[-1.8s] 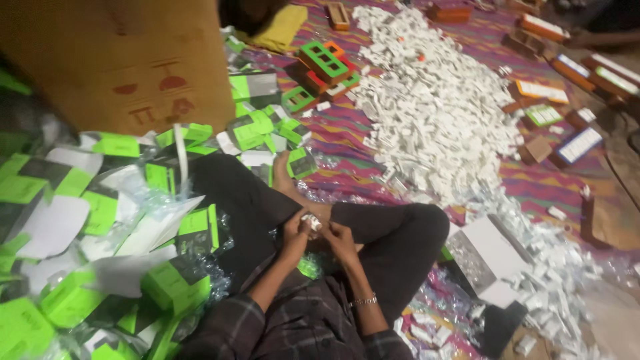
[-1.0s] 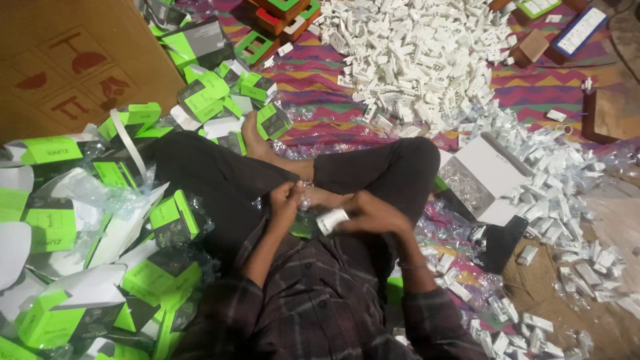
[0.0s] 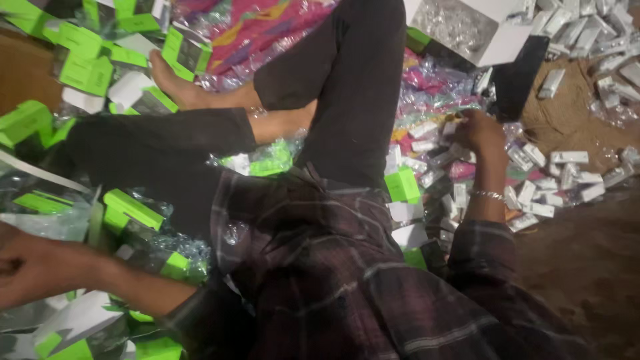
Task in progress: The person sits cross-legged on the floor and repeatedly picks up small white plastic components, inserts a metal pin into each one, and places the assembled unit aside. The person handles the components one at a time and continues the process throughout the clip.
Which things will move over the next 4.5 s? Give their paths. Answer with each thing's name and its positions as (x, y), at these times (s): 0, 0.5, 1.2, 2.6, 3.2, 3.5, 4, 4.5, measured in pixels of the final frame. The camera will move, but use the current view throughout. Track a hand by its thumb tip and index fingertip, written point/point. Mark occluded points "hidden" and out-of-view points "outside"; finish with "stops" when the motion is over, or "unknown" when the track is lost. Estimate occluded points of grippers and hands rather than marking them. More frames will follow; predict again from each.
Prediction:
small white plastic component: hidden (416, 41) (267, 102) (267, 109) (264, 114) (261, 111) (262, 108) (266, 109)
left hand: outside/(15, 237) (288, 100)/(297, 102) (254, 89)/(265, 83) (252, 93)/(270, 89) (246, 98)/(269, 91) (260, 96)/(273, 96) (268, 94)/(267, 96) (259, 100)/(254, 87)
right hand: (451, 139)/(461, 120) (398, 64)/(415, 31) (283, 100)/(278, 93) (274, 114)/(276, 114) (270, 117)/(275, 116) (272, 113)/(274, 110) (274, 104)/(271, 102) (283, 90)/(280, 91)

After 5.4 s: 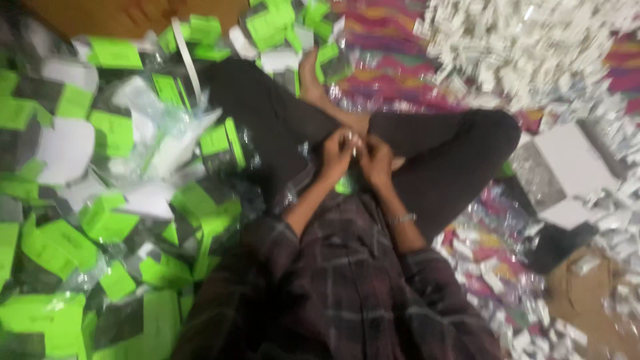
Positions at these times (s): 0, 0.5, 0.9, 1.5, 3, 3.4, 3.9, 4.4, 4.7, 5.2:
thin metal pin tool: hidden (371, 133) (380, 131) (364, 144) (398, 137) hidden hidden hidden hidden hidden
left hand: (359, 135)/(357, 131) (355, 142)/(356, 132) (353, 136)/(355, 129) (355, 135)/(350, 129) (341, 140)/(344, 131) (351, 148)/(348, 134) (341, 140)/(339, 128) (359, 154)/(359, 137) (347, 138)/(347, 121) (343, 132)/(346, 119)
right hand: (359, 140)/(360, 137) (370, 136)/(368, 142) (365, 134)/(366, 145) (356, 152)/(355, 151) (393, 142)/(391, 149) (547, 186)/(570, 185) (345, 149)/(351, 143) (369, 144)/(362, 147) (357, 142)/(364, 136) (351, 154)/(362, 155)

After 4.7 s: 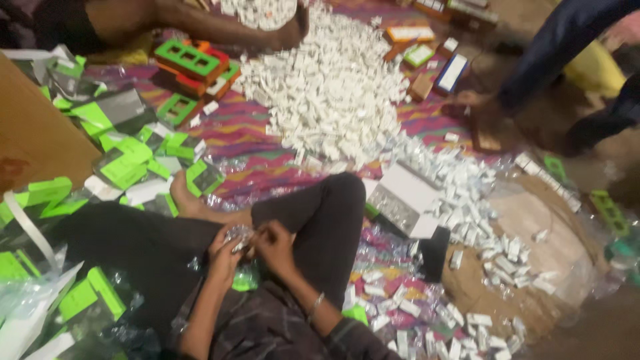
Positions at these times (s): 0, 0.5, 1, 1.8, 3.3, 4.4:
left hand: (241, 237)/(237, 222) (236, 232)/(235, 220) (240, 236)/(244, 238) (242, 241)/(237, 250) (238, 223)/(246, 222) (253, 233)/(261, 228)
right hand: (250, 237)/(254, 230) (247, 251)/(258, 247) (356, 201)/(357, 191) (368, 284)/(377, 263) (266, 248)/(258, 238) (258, 248)/(259, 243)

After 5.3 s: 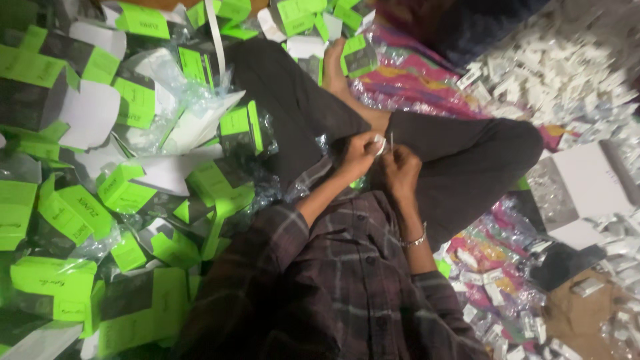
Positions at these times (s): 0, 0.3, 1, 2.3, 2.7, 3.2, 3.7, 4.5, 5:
thin metal pin tool: (391, 142) (411, 141) (400, 144) (407, 136) hidden hidden hidden hidden hidden
left hand: (382, 143)/(385, 138) (374, 139)/(382, 136) (385, 146)/(388, 148) (364, 132)/(368, 131) (363, 137)/(364, 135) (372, 152)/(375, 158) (358, 129)/(363, 134) (373, 153)/(373, 145) (381, 148)/(380, 145)
right hand: (387, 151)/(387, 148) (400, 147)/(397, 146) (391, 144)/(386, 148) (391, 140)/(392, 145) (601, 247)/(612, 242) (386, 173)/(396, 154) (490, 143)/(498, 132) (472, 257)/(476, 254) (463, 235)/(476, 229)

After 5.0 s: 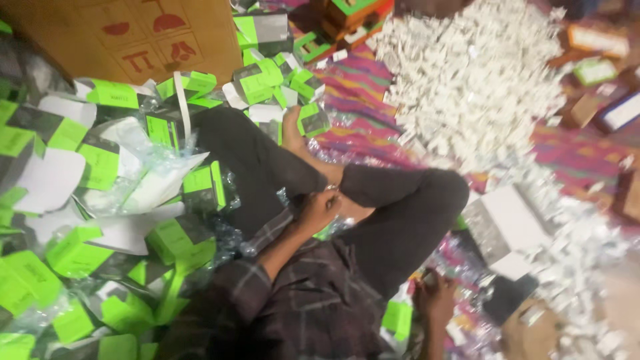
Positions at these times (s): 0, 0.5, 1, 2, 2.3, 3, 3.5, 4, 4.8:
small white plastic component: hidden (461, 235) (325, 183) (331, 192) (328, 192) (333, 191) (331, 191) (328, 190) (340, 202)
thin metal pin tool: hidden hidden hidden hidden hidden hidden (342, 191) (346, 195) (366, 193)
left hand: (337, 201)/(337, 198) (350, 194)/(351, 192) (318, 175)/(328, 173) (333, 192)/(339, 194) (333, 193)/(337, 197) (336, 198)/(341, 193) (337, 197)/(338, 193) (329, 193)/(333, 191) (337, 205)/(342, 193)
right hand: (421, 278)/(432, 272) (443, 231)/(457, 223) (347, 213)/(346, 200) (340, 215)/(337, 202) (336, 219)/(332, 208) (333, 208)/(334, 199) (338, 201)/(339, 205) (339, 198)/(338, 200) (355, 192)/(352, 195)

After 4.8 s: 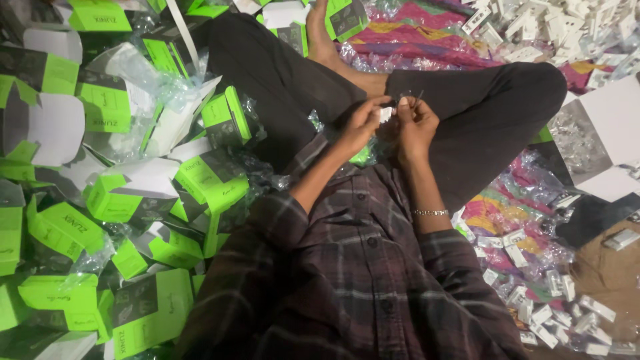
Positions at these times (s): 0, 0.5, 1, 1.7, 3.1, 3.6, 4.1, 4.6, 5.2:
small white plastic component: (385, 114) (356, 103) (370, 121) (384, 118) (374, 115) (372, 109) (362, 98) (373, 99) (371, 107)
left hand: (382, 118)/(387, 103) (348, 87)/(356, 88) (373, 103)/(387, 104) (383, 104)/(394, 103) (374, 105)/(377, 97) (362, 98)/(365, 96) (375, 108)/(363, 85) (379, 112)/(369, 89) (376, 118)/(372, 98)
right hand: (404, 100)/(400, 105) (373, 130)/(371, 118) (381, 115)/(384, 109) (393, 114)/(395, 115) (383, 111)/(384, 114) (388, 110)/(390, 114) (389, 105)/(387, 109) (387, 111)/(386, 109) (575, 174)/(602, 173)

